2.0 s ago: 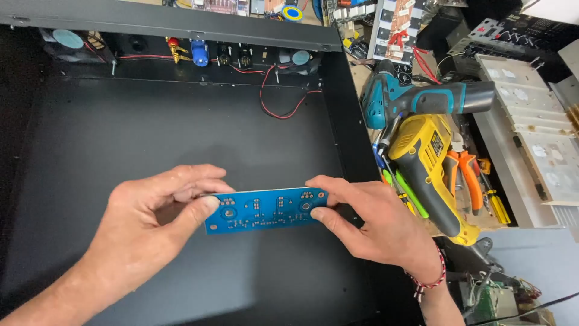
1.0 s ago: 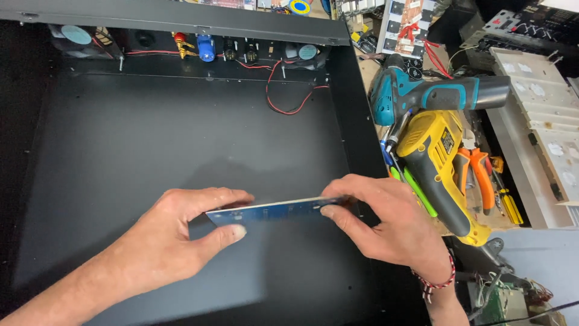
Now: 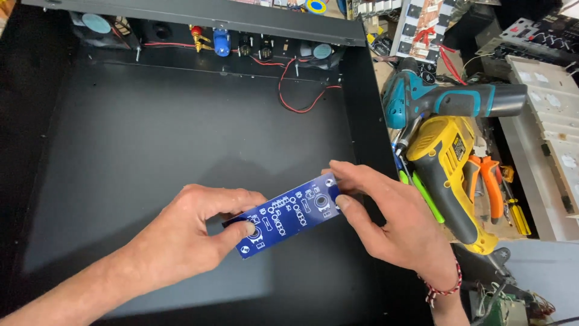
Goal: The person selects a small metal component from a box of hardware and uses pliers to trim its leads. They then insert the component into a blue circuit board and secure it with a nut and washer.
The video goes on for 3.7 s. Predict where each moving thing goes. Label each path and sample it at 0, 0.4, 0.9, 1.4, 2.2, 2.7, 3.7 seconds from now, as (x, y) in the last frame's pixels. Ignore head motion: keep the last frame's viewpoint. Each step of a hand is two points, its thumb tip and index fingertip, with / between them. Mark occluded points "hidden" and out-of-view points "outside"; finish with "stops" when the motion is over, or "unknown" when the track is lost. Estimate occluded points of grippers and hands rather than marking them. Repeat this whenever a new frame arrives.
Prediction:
blue circuit board: (285, 216) (281, 216) (276, 218) (261, 247) (256, 223) stops
left hand: (247, 223)/(276, 220) (246, 219)/(266, 213) (245, 212)/(260, 212) (239, 243)/(244, 243) (137, 233)/(133, 215) outside (76, 271)/(58, 278)
right hand: (344, 201)/(334, 165) (338, 203)/(326, 179) (323, 219)/(320, 188) (325, 227)/(319, 221) (328, 226)/(315, 201) (366, 182)/(346, 170) outside

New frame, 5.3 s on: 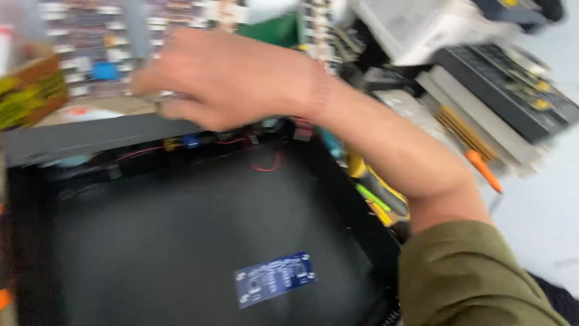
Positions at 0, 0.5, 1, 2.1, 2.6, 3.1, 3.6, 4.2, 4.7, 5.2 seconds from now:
right hand: (173, 100)/(170, 88) (423, 183)/(417, 184) (362, 179)/(357, 170) outside outside outside outside outside outside outside

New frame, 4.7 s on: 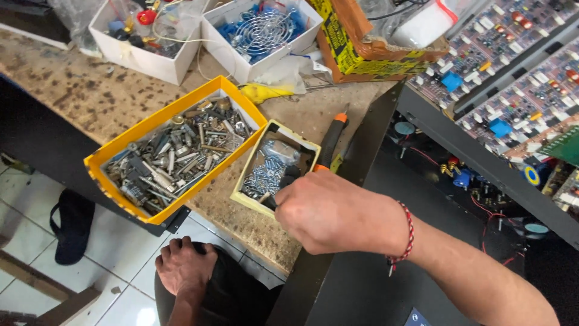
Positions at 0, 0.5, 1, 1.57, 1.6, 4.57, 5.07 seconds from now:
small metal potentiometer: hidden hidden hidden hidden hidden outside (344, 198)
small cream box of screws: (274, 170) (274, 170) (274, 170) (261, 177) (263, 176) hidden hidden
left hand: (206, 244)/(189, 245) (206, 245)/(190, 244) (208, 244)/(189, 245) (207, 244)/(189, 245) (207, 244)/(189, 245) (489, 304)/(513, 266) (350, 200)/(353, 203)
right hand: (296, 219)/(317, 225) (274, 193)/(290, 185) (276, 200)/(304, 191) (288, 149)/(298, 162) (284, 150)/(298, 168) outside outside

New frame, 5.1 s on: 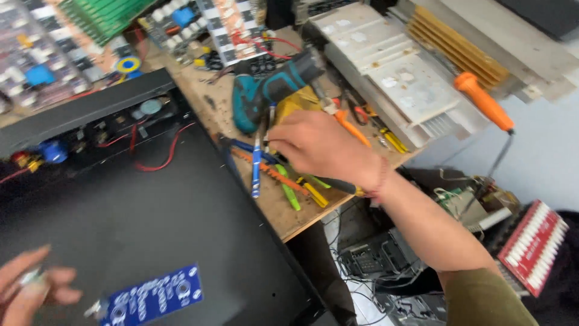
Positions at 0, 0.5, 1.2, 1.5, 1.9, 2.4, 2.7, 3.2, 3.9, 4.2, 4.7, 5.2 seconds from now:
small metal potentiometer: (31, 278) outside outside outside outside outside outside outside outside outside outside (45, 294)
blue-handled cutting pliers: (246, 149) (241, 121) (232, 81) (168, 99) (37, 259) (88, 247) (74, 254) (63, 269) (119, 177) (161, 111) (157, 232) (193, 218)
left hand: (44, 269)/(60, 261) outside outside (30, 318)/(25, 297) outside/(5, 290) outside/(6, 289) outside/(4, 289) (31, 297)/(58, 292) outside/(20, 274) (7, 316)/(22, 271) (26, 311)/(44, 287) (50, 305)/(58, 303)
right hand: (271, 141)/(276, 144) (254, 139)/(255, 139) (248, 84)/(254, 78) (183, 72)/(178, 97) (35, 269)/(63, 247) (101, 245)/(101, 238) (81, 245)/(103, 243) (63, 260)/(113, 256) (89, 175)/(110, 193) (184, 73)/(149, 117) (154, 255)/(173, 233) (192, 240)/(210, 223)

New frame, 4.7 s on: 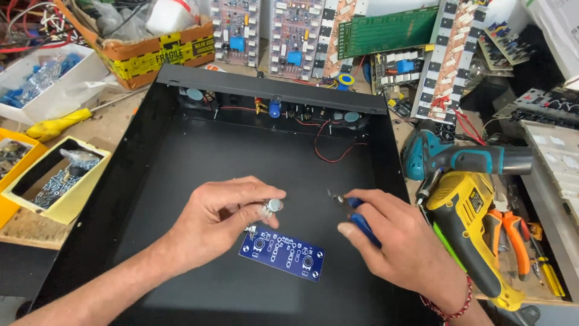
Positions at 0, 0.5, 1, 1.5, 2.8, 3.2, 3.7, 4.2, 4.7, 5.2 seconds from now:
small metal potentiometer: (272, 206) (242, 200) (235, 209) stops
small metal potentiometer: (251, 230) (251, 230) (266, 230) (288, 230) (298, 231) (300, 237) (270, 199) (237, 196) (243, 203) (250, 204)
blue-handled cutting pliers: (354, 213) (358, 218) (355, 223) (341, 226) (333, 238) (339, 234) (395, 166) (480, 158) (312, 197) (319, 198)
left hand: (265, 206)/(284, 199) (224, 207)/(228, 209) (234, 242)/(260, 240) (282, 232)/(294, 222) (303, 243)/(316, 239) (299, 246)/(314, 238) (272, 210)/(284, 203) (228, 200)/(218, 207) (235, 206)/(239, 209) (254, 206)/(258, 196)
right hand: (344, 227)/(358, 221) (349, 234)/(363, 230) (348, 237)/(366, 238) (334, 241)/(359, 233) (344, 238)/(365, 253) (346, 240)/(359, 249) (389, 171)/(406, 194) (496, 145)/(451, 150) (311, 214)/(334, 203) (265, 201)/(266, 206)

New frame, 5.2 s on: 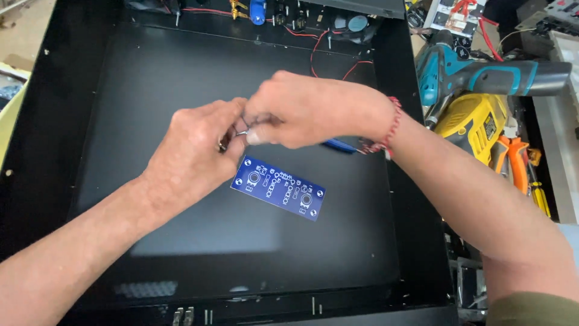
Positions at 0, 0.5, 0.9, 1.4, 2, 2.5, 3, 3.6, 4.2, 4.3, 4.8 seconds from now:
blue circuit board: (279, 187) (285, 190) (283, 183) (243, 87) (231, 68) (232, 66) (232, 68) (229, 66) (231, 67) stops
small metal potentiometer: (237, 135) (264, 62) (257, 63) (284, 7) hidden hidden hidden (277, 48) (272, 52) (271, 52) (263, 49)
left hand: (242, 138)/(246, 126) (252, 203)/(280, 159) (241, 178)/(259, 178) (206, 95)/(223, 79) (214, 84)/(213, 56) (204, 81)/(209, 53) (204, 83)/(206, 52) (202, 83)/(205, 50) (207, 85)/(208, 53) (206, 85)/(209, 56) (215, 87)/(205, 29)
right hand: (255, 132)/(256, 138) (270, 62)/(283, 63) (263, 64)/(265, 60) (293, 4)/outside (282, 19)/(263, 16) (280, 22)/(260, 19) (282, 20)/(262, 19) (279, 26)/(260, 28) (295, 25)/(280, 62) (290, 30)/(281, 67) (277, 24)/(282, 69)

